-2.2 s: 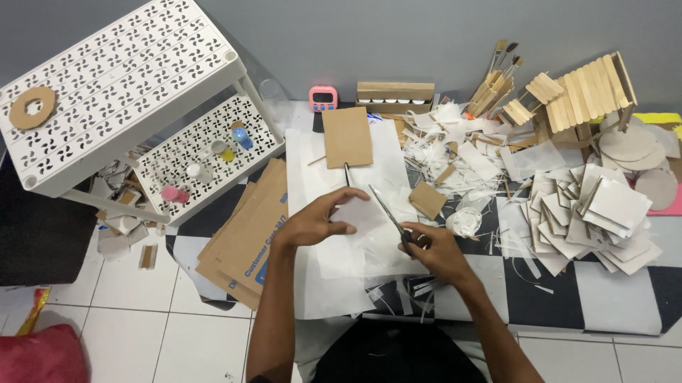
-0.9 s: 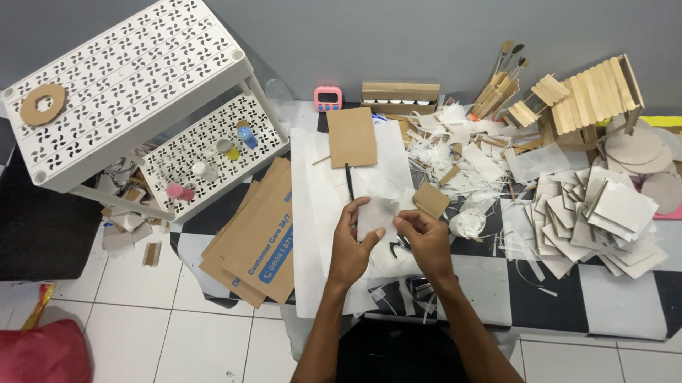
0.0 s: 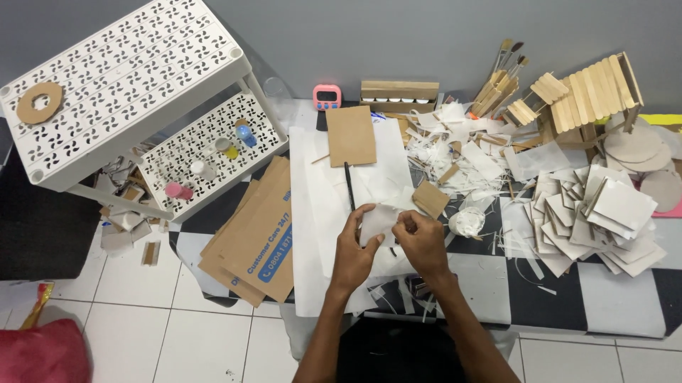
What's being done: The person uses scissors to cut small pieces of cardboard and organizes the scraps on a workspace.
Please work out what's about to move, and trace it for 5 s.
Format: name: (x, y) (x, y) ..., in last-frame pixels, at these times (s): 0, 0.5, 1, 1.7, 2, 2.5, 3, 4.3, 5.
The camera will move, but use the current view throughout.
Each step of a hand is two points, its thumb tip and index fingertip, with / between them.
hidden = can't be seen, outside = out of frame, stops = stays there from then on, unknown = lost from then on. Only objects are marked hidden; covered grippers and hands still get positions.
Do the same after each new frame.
paper-faced cardboard square: (378, 224) (368, 224) (381, 230) (372, 228) (366, 222) (358, 159) (428, 170) (419, 193) (439, 206)
glue-coated applicator stick: hidden hidden hidden hidden hidden (451, 241) (476, 232) (502, 235) (473, 232)
left hand: (381, 237)/(374, 206) (370, 236)/(358, 204) (381, 243)/(374, 211) (370, 233)/(361, 212) (365, 227)/(348, 200) (357, 169)/(333, 147) (451, 225)/(432, 173) (436, 227)/(421, 190) (463, 245)/(446, 201)
right hand: (403, 226)/(396, 228) (406, 211)/(400, 215) (404, 210)/(402, 210) (391, 229)/(392, 220) (407, 226)/(413, 219) (453, 250)/(458, 259) (483, 232)/(483, 234) (533, 249)/(531, 243) (481, 235)/(478, 236)

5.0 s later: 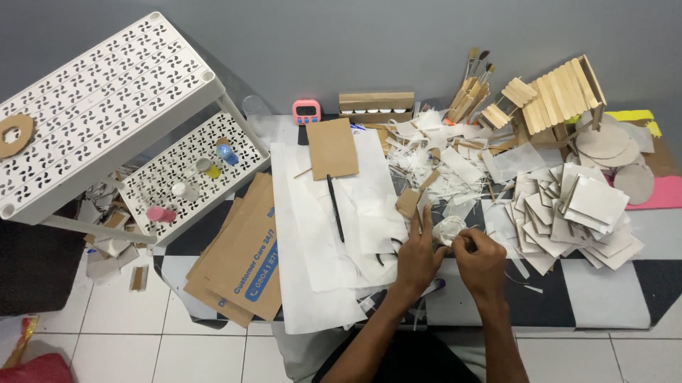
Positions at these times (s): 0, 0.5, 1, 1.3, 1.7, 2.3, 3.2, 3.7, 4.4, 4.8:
paper-faced cardboard square: (421, 212) (429, 204) (423, 206) (399, 210) (388, 216) (392, 223) (394, 240) (387, 238) (400, 256) (398, 252)
glue-coated applicator stick: (455, 236) (464, 238) (476, 236) (483, 230) (442, 212) (444, 215) (427, 216) (445, 218) (438, 236) (443, 226)
left hand: (446, 249)/(427, 207) (447, 245)/(433, 206) (442, 245)/(427, 207) (403, 224)/(403, 210) (391, 230)/(369, 198) (393, 235)/(372, 202) (394, 239)/(391, 223) (386, 237)/(384, 222) (400, 252)/(405, 237) (397, 249)/(402, 234)
right hand: (463, 238)/(459, 239) (476, 240)/(473, 239) (499, 246)/(496, 240) (510, 246)/(511, 237) (469, 226)/(470, 217) (466, 221)/(468, 213) (458, 215)/(449, 212) (474, 218)/(469, 214) (466, 227)/(459, 226) (474, 221)/(467, 217)

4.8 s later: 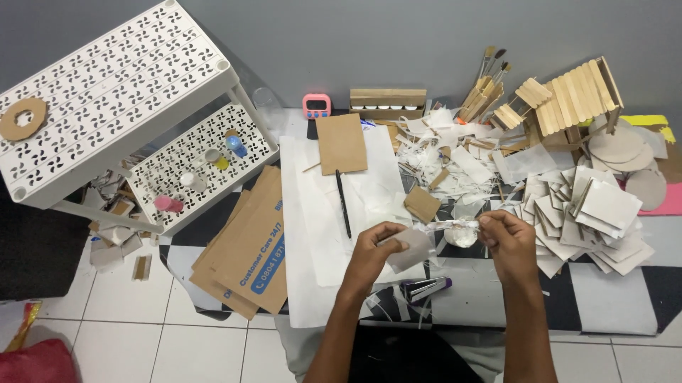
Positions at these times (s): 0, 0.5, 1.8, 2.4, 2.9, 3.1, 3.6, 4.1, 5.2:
paper-faced cardboard square: (406, 249) (400, 219) (389, 217) (383, 212) (411, 220) (430, 223) (431, 220) (402, 207) (397, 205)
glue-coated applicator stick: (451, 224) (442, 230) (433, 224) (489, 221) (470, 236) (468, 235) (473, 238) (483, 230) (434, 228)
left hand: (405, 247)/(409, 231) (392, 227)/(387, 220) (384, 226)/(377, 216) (379, 222)/(377, 219) (406, 226)/(410, 231) (429, 231)/(430, 229) (429, 229)/(427, 223) (399, 221)/(392, 207) (397, 221)/(388, 213)
right hand: (483, 220)/(475, 217) (473, 232)/(466, 228) (453, 235)/(453, 224) (516, 238)/(518, 233) (477, 242)/(477, 239) (474, 242)/(474, 240) (485, 243)/(485, 242) (508, 250)/(500, 243) (460, 245)/(459, 234)

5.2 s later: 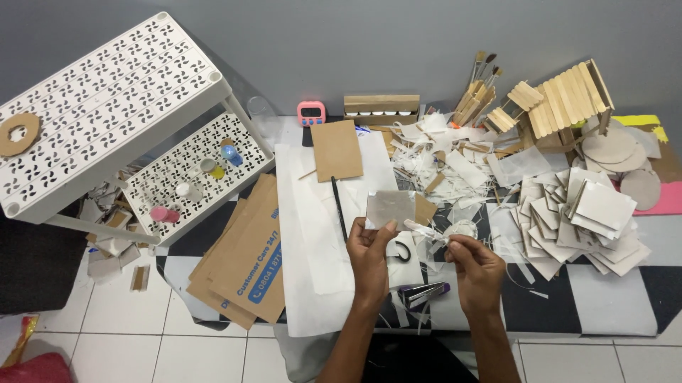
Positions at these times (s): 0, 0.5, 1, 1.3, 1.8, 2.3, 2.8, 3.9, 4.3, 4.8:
paper-faced cardboard square: (390, 210) (388, 210) (376, 207) (381, 210) (384, 210) (374, 207) (383, 212) (377, 212) (377, 212) (371, 210)
glue-coated applicator stick: (428, 232) (429, 232) (434, 236) (420, 232) (413, 226) (416, 236) (417, 233) (417, 223) (413, 226) (406, 236)
left hand: (390, 226)/(382, 218) (387, 226)/(376, 215) (376, 223)/(364, 213) (383, 227)/(362, 217) (386, 228)/(370, 216) (375, 224)/(355, 217) (386, 229)/(362, 223) (383, 229)/(360, 223) (381, 229)/(359, 224) (371, 227)/(353, 221)
right hand: (454, 248)/(453, 237) (455, 249)/(454, 237) (459, 255)/(458, 242) (453, 246)/(437, 243) (436, 241)/(426, 245) (441, 250)/(431, 253) (442, 248)/(433, 252) (432, 246)/(435, 238) (423, 252)/(429, 245) (420, 260)/(423, 252)

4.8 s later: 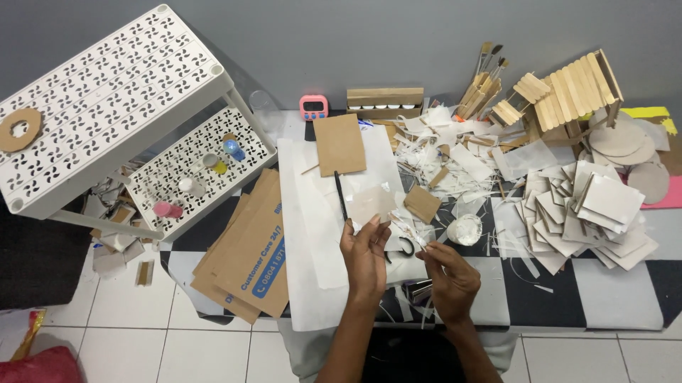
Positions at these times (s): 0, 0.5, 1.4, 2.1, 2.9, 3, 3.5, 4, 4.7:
paper-faced cardboard square: (373, 206) (378, 207) (362, 205) (346, 208) (340, 207) (344, 208) (360, 205) (366, 205) (379, 216)
small translucent white paper piece: hidden hidden (382, 233) (382, 233) (389, 228) (392, 219) (383, 211) (385, 213) (389, 221)
glue-coated applicator stick: (408, 233) (410, 220) (468, 236) (469, 238) (480, 242) stops
left hand: (373, 224)/(355, 218) (385, 225)/(363, 219) (364, 219)/(355, 214) (341, 216)/(339, 218) (332, 219)/(336, 213) (337, 218)/(340, 212) (361, 223)/(364, 215) (366, 226)/(369, 218) (377, 225)/(375, 219)
right hand: (422, 258)/(425, 250) (425, 245)/(427, 241) (494, 250)/(496, 245) (463, 227)/(469, 232) (404, 227)/(399, 208) (415, 221)/(411, 208) (406, 213)/(401, 207) (404, 215)/(404, 211) (393, 223)/(397, 209)

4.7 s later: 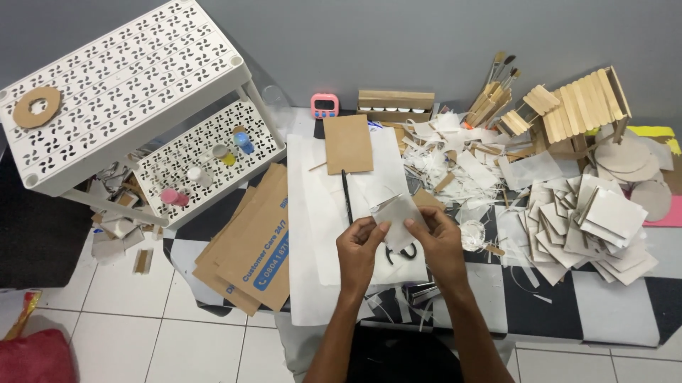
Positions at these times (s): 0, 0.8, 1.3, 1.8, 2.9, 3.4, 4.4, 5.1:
paper-faced cardboard square: (390, 216) (391, 224) (390, 226) (389, 227) (382, 224) (386, 216) (394, 226) (361, 162)
small translucent white paper piece: (401, 221) (395, 228) (393, 229) (392, 229) (383, 225) (386, 217) (411, 239) (385, 165)
left hand: (388, 225)/(385, 219) (376, 222)/(382, 225) (380, 223)/(380, 220) (372, 223)/(378, 223) (363, 218)/(369, 219) (385, 237)/(372, 212) (378, 229)/(387, 223) (367, 182)/(361, 170)
right hand: (403, 224)/(408, 211) (400, 232)/(404, 223) (398, 234)/(404, 226) (395, 238)/(403, 228) (400, 237)/(398, 233) (399, 232)/(400, 235) (407, 225)/(405, 222) (407, 227)/(404, 214)

